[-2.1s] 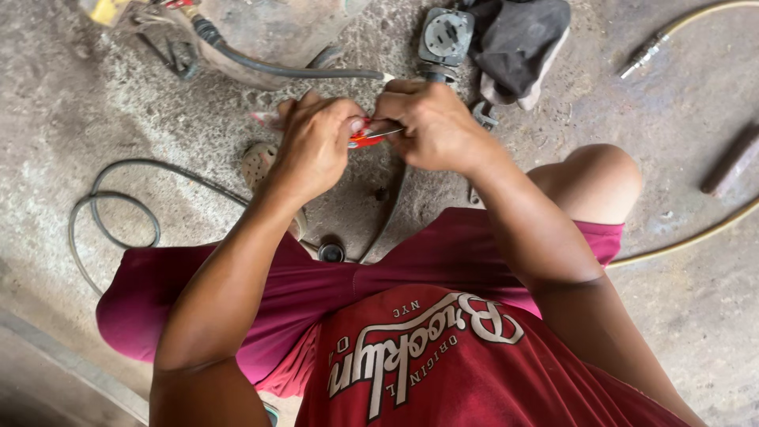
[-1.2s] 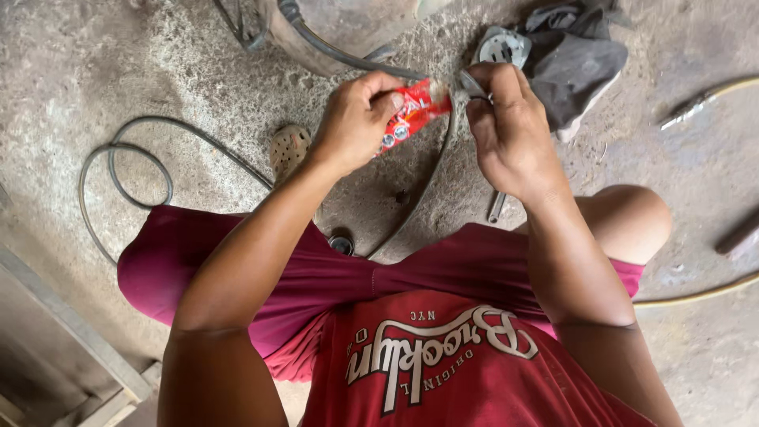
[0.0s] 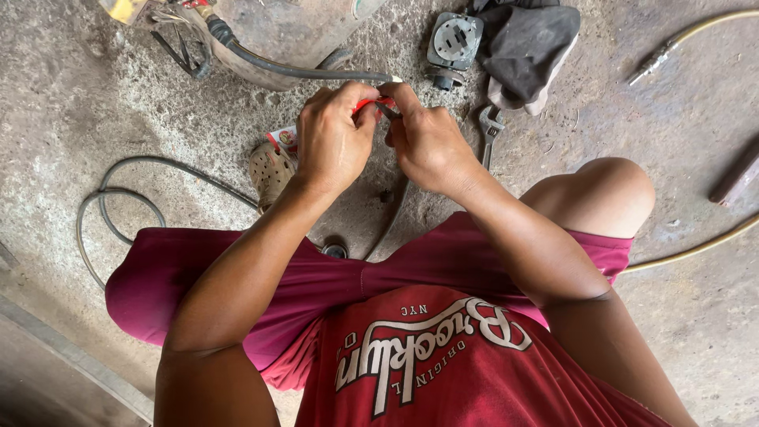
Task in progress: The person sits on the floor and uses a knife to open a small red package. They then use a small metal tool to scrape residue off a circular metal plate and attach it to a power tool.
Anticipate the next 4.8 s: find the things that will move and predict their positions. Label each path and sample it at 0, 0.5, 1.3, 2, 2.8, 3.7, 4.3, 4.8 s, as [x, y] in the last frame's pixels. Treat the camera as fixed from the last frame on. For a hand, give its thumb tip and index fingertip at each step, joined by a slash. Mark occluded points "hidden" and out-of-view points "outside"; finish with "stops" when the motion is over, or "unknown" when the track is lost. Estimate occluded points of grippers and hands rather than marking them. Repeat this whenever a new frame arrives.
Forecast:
red and white gasket sealant packet: [365, 108] [365, 106] [405, 88] [419, 82] [403, 123] [421, 101] [424, 91] [404, 89]
small metal knife: [389, 113] hidden hidden hidden hidden [481, 88] [499, 52] [476, 68]
left hand: [372, 106]/[372, 96] [379, 102]/[374, 93] [399, 100]/[398, 97] [425, 91]/[415, 91] [405, 118]/[384, 126] [420, 93]/[418, 91] [422, 126]/[417, 109] [418, 109]/[418, 97]
right hand: [396, 125]/[386, 92] [402, 103]/[399, 92] [418, 94]/[424, 71] [446, 75]/[462, 49] [536, 33]/[534, 23] [463, 57]/[461, 61] [465, 37]/[476, 36] [442, 56]/[459, 27]

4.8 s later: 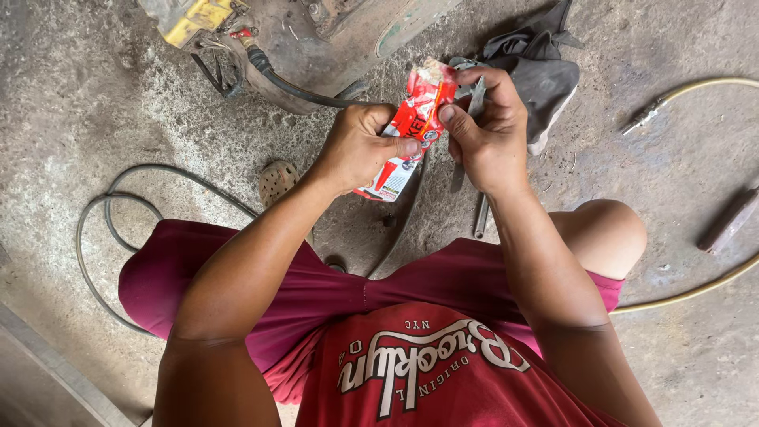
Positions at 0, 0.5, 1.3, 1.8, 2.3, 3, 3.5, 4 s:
red and white gasket sealant packet: [408, 130] [414, 117] [410, 131] [409, 135] [411, 144] [530, 119] [538, 127] [553, 121]
small metal knife: [470, 119] [466, 112] [475, 111] [467, 115] [589, 138] [535, 155] [537, 166] [584, 193]
left hand: [419, 148]/[419, 138] [415, 136]/[415, 119] [421, 131]/[417, 125] [415, 131]/[413, 123] [412, 150]/[408, 142] [556, 86]/[554, 93] [562, 114]/[557, 114] [586, 113]/[574, 109]
right hand: [441, 107]/[456, 85] [421, 131]/[437, 110] [428, 126]/[446, 115] [424, 130]/[440, 123] [579, 77]/[571, 60] [524, 101]/[519, 93] [542, 127]/[542, 117] [587, 177]/[595, 169]

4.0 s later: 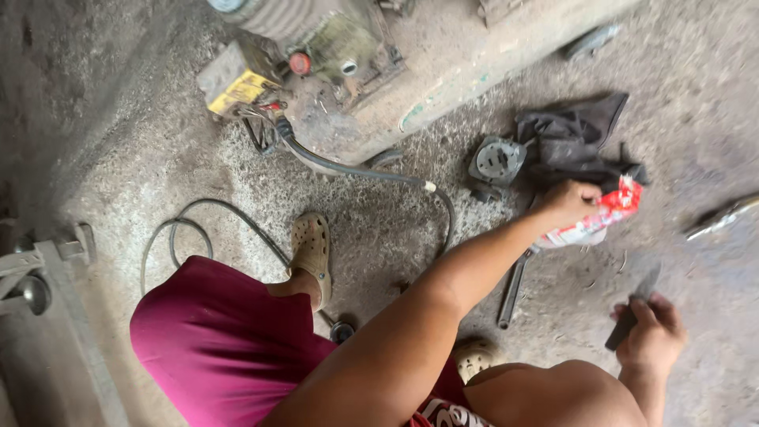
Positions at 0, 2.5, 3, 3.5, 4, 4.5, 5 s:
red and white gasket sealant packet: [592, 217] [428, 260] [426, 259] [439, 250] [415, 264] [498, 292] [560, 288]
small metal knife: [633, 306] [507, 260] [500, 259] [513, 247] [495, 258] [519, 345] [595, 361]
round slotted metal plate: hidden hidden hidden outside [202, 134] [364, 208] [353, 198]
right hand: [638, 287]/[649, 279] [452, 264]/[487, 237] [447, 261]/[482, 228] [463, 256]/[495, 224] [443, 257]/[480, 224] [533, 286]/[544, 295] [598, 297]/[615, 298]

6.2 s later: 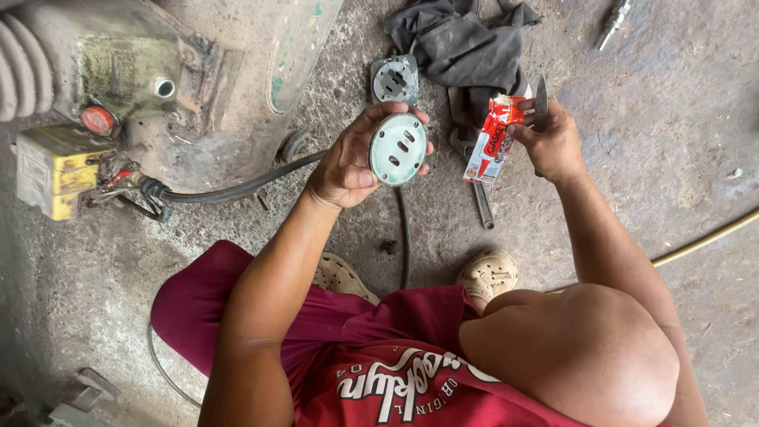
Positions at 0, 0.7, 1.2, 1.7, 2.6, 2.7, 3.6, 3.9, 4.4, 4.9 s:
red and white gasket sealant packet: [496, 139] [484, 126] [486, 136] [493, 137] [537, 143] [536, 140] [509, 144] [494, 132] [500, 156] [505, 132]
small metal knife: [541, 113] [527, 96] [532, 110] [540, 112] [596, 136] [594, 137] [567, 138] [530, 150] [535, 135] [548, 147]
round slotted metal plate: [398, 148] [403, 136] [390, 144] [410, 149] [485, 88] stops
left hand: [372, 180]/[403, 106] [391, 163]/[414, 97] [372, 176]/[401, 102] [382, 179]/[417, 108] [481, 106]/[510, 59] [493, 111]/[512, 57] [508, 143]/[512, 135] [495, 127]/[500, 119] [506, 143]/[517, 130] [508, 154]/[513, 137]
right hand: [510, 128]/[517, 110] [493, 108]/[502, 92] [502, 124]/[510, 102] [509, 128]/[517, 108] [552, 144]/[569, 127] [551, 144]/[568, 127] [544, 162]/[553, 140] [545, 166]/[538, 147] [511, 163]/[531, 148] [508, 156]/[514, 154]

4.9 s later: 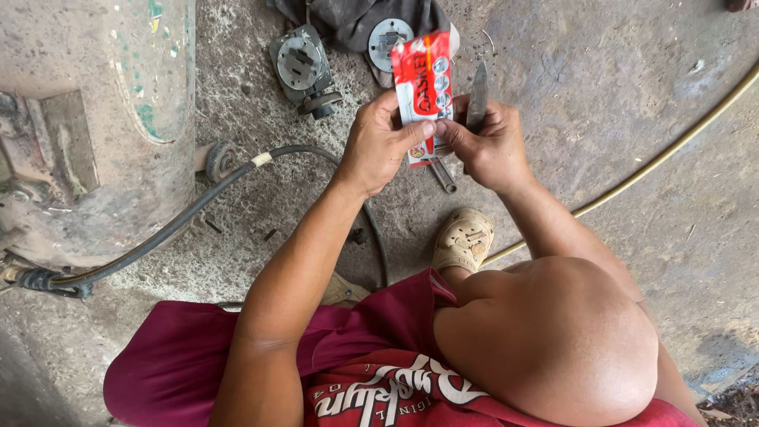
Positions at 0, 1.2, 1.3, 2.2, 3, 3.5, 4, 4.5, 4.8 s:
red and white gasket sealant packet: [423, 97] [425, 149] [430, 149] [406, 145] [416, 140] [390, 136] [385, 145] [393, 141] [394, 145]
small metal knife: [477, 102] [478, 115] [478, 112] [474, 97] [491, 98] [442, 112] [440, 122] [449, 116] [438, 120]
left hand: [433, 123]/[434, 101] [427, 142]/[418, 140] [427, 141]/[411, 142] [411, 133]/[408, 101] [426, 127]/[426, 107] [395, 117]/[389, 107] [398, 120]/[390, 123] [403, 122]/[405, 117] [401, 129]/[407, 115]
right hand: [436, 125]/[443, 119] [435, 135]/[438, 124] [438, 132]/[440, 131] [426, 127]/[433, 95] [429, 117]/[448, 85] [455, 119]/[443, 104] [451, 129]/[439, 114] [453, 126]/[444, 109] [445, 133]/[441, 118]

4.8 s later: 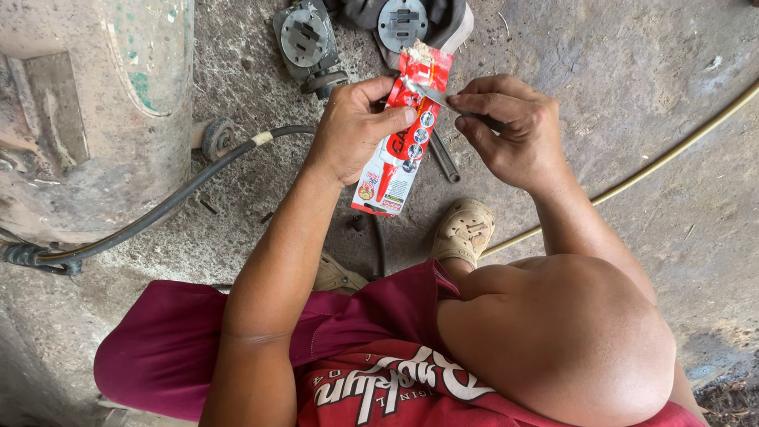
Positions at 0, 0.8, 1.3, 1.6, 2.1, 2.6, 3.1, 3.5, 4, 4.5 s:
red and white gasket sealant packet: [404, 130] [419, 120] [465, 82] stops
small metal knife: [453, 106] [480, 104] [526, 90] [499, 84] [486, 87] [488, 90] [533, 88] [645, 80] [299, 194] [289, 209]
round slotted metal plate: [402, 24] [402, 24] [402, 24] [402, 24] [402, 24] [408, 23] [377, 95] [182, 286] [183, 281] [193, 286]
left hand: [413, 114]/[419, 99] [425, 114]/[434, 87] [465, 67]/[472, 44] [365, 40]/[366, 22] [389, 30]/outside [395, 33]/outside [366, 157]/[374, 42] [248, 299]/[202, 170] [166, 298]/[91, 290] [46, 287]/[107, 269]
right hand: [459, 120]/[456, 103] [495, 108]/[488, 99] [527, 88]/[523, 81] [496, 102]/[498, 86] [486, 101]/[489, 82] [490, 103]/[484, 93] [532, 96]/[526, 83] [623, 97]/[614, 87] [263, 238]/[272, 216] [264, 244]/[270, 227]

